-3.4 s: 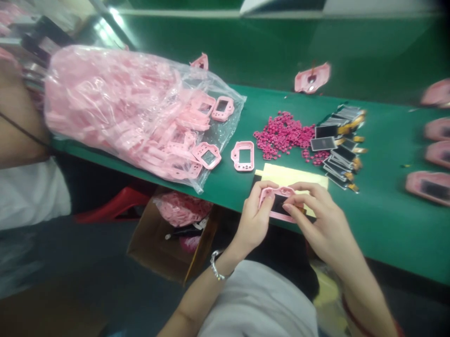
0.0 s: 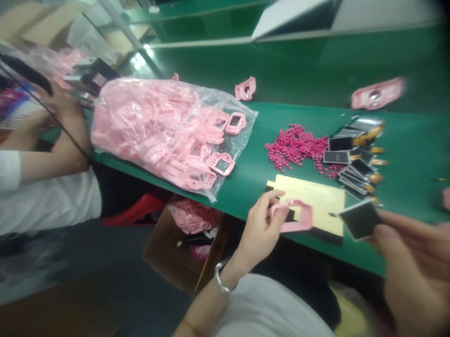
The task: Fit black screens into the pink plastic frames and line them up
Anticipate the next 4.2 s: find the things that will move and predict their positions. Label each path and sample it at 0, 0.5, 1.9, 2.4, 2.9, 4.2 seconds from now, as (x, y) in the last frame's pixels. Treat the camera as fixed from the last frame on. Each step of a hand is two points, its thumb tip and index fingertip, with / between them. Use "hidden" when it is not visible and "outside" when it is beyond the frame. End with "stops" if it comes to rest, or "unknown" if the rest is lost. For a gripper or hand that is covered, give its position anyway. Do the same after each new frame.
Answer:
pink plastic frame: (292, 215) (300, 233) (275, 200) (283, 198) (292, 213) (264, 204)
black screen with ribbon cable: (361, 220) (298, 234) (276, 202) (284, 200) (293, 215) (267, 205)
left hand: (284, 205)/(286, 197) (293, 207)/(303, 214) (267, 193)/(266, 192) (273, 188)/(277, 190) (284, 200)/(293, 202) (258, 191)/(260, 193)
right hand: (371, 230)/(378, 215) (312, 239)/(306, 234) (309, 221)/(310, 205) (328, 224)/(329, 223) (304, 216)/(302, 221) (293, 166)/(292, 166)

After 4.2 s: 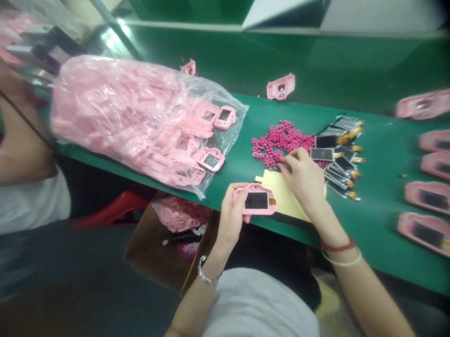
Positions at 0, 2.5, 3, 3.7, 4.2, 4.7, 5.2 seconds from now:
pink plastic frame: (255, 200) (439, 221) (421, 230) stops
pink plastic frame: (210, 159) (222, 180) (244, 194) (293, 222) (292, 228) (287, 226) (281, 220)
black screen with ribbon cable: (257, 200) hidden (425, 232) stops
black screen with ribbon cable: hidden hidden (342, 179) (322, 228) (291, 229) (290, 227) (284, 220)
left hand: (248, 187)/(250, 189) (218, 166)/(221, 164) (268, 192)/(263, 189) (280, 203)/(287, 196) (283, 205)/(294, 209) (292, 210)/(290, 212) (273, 207)/(277, 204)
right hand: (282, 162)/(281, 162) (371, 197)/(368, 183) (350, 189)/(349, 177) (331, 230)/(335, 221) (303, 233)/(300, 230) (299, 217)/(287, 210) (294, 213)/(283, 203)

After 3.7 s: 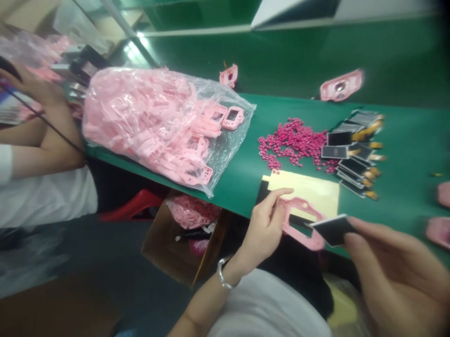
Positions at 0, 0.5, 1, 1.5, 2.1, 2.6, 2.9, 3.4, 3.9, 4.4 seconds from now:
pink plastic frame: (302, 223) (301, 229) (296, 226) (288, 220) (284, 224) (249, 193) (257, 195) (287, 210) (270, 193) (278, 193)
black screen with ribbon cable: (333, 230) (300, 230) (299, 228) (291, 220) (286, 224) (251, 194) (259, 195) (288, 209) (271, 194) (280, 194)
small magenta button piece: hidden hidden hidden hidden hidden (294, 166) (300, 167) (286, 212) (256, 187) (265, 189)
left hand: (288, 203)/(296, 196) (291, 204)/(303, 210) (300, 210)/(297, 212) (280, 206)/(284, 204) (268, 214)/(271, 209) (236, 182)/(240, 182) (245, 182)/(252, 182) (271, 183)/(288, 194) (263, 188)/(265, 182) (270, 191)/(270, 180)
right hand: (344, 233)/(348, 223) (313, 235)/(309, 231) (309, 218)/(296, 210) (303, 213)/(291, 203) (301, 216)/(286, 206) (295, 165)/(296, 167) (302, 170)/(299, 163) (294, 203)/(295, 199) (319, 197)/(317, 192) (287, 211)/(285, 208)

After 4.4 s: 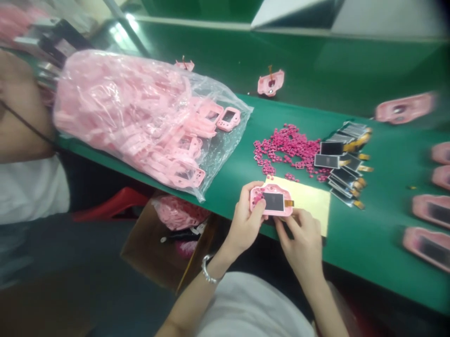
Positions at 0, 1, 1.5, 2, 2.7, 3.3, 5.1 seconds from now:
pink plastic frame: (271, 201) (289, 216) (298, 222) (302, 232) (291, 222) (288, 221) (439, 252)
black screen with ribbon cable: (274, 201) (289, 214) (301, 225) (299, 232) (289, 221) (290, 222) (436, 251)
small magenta button piece: (258, 196) (281, 221) (285, 223) (285, 224) (276, 213) (271, 219) hidden
left hand: (263, 199)/(263, 187) (284, 230)/(288, 203) (292, 239)/(300, 210) (285, 220)/(296, 214) (278, 211)/(286, 207) (288, 219)/(284, 208) (238, 120)/(231, 114)
right hand: (279, 218)/(277, 215) (290, 220)/(304, 188) (292, 221)/(314, 186) (308, 225)/(327, 196) (303, 227)/(300, 230) (340, 213)/(321, 201) (350, 207)/(358, 184)

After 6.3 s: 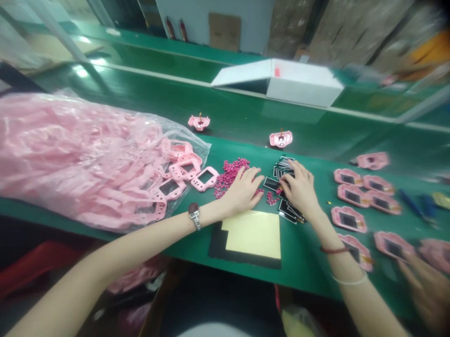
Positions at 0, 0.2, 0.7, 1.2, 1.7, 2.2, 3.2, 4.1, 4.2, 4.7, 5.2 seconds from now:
pink plastic frame: (205, 178) (205, 178) (205, 178) (205, 178) (208, 190) (198, 202) (220, 272) (241, 274) (242, 275) (240, 274) (188, 228)
black screen with ribbon cable: hidden hidden hidden (288, 212) (287, 214) (277, 222) (286, 244) (244, 275) (244, 275) (245, 274) (192, 229)
pile of black screens: (287, 190) (287, 190) (289, 189) (298, 187) stops
left hand: (264, 192)/(265, 180) (274, 199)/(275, 198) (272, 202)/(265, 203) (200, 159)/(197, 163) (211, 209)/(216, 185) (185, 205)/(188, 191) (232, 250)/(234, 250) (233, 245)/(249, 250) (239, 247)/(250, 250) (240, 257)/(240, 256) (187, 220)/(187, 219)
right hand: (279, 180)/(278, 181) (273, 181)/(274, 181) (277, 184)/(277, 180) (289, 223)/(291, 204) (296, 222)/(292, 207) (262, 251)/(255, 234) (282, 253)/(283, 248) (254, 278)/(251, 277) (256, 276)/(252, 276) (251, 265)/(244, 252) (229, 250)/(228, 236)

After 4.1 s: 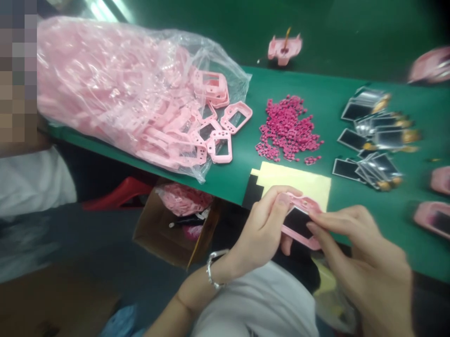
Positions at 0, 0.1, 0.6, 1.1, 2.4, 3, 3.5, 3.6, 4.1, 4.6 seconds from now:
pink plastic frame: (300, 221) (301, 222) (300, 221) (232, 170) (283, 183) (281, 186) (291, 184) (290, 187) outside hidden
pink plastic frame: (220, 147) (220, 147) (220, 147) (220, 147) (220, 147) (220, 147) (220, 147) (220, 147) (220, 147) (236, 150)
black screen with ribbon cable: (299, 222) (298, 222) (302, 221) (235, 172) (286, 187) (281, 189) (289, 185) (290, 188) hidden hidden
small magenta button piece: (311, 160) (311, 160) (311, 160) (311, 160) (311, 160) (310, 164) (277, 184) (277, 187) hidden hidden
left hand: (289, 191)/(305, 199) (297, 194)/(306, 200) (301, 204)/(296, 204) (230, 162)/(229, 161) (279, 176)/(280, 174) (265, 169)/(278, 176) (271, 172)/(292, 179) (268, 176)/(292, 180) (214, 153)/(214, 158) (223, 155)/(217, 149)
right hand: (309, 227)/(308, 226) (311, 226)/(310, 224) (307, 215)/(297, 201) (273, 198)/(271, 185) (292, 187)/(296, 181) (311, 166)/(310, 164) (286, 205)/(278, 198) (279, 209)/(271, 199) outside (380, 191)/(375, 177)

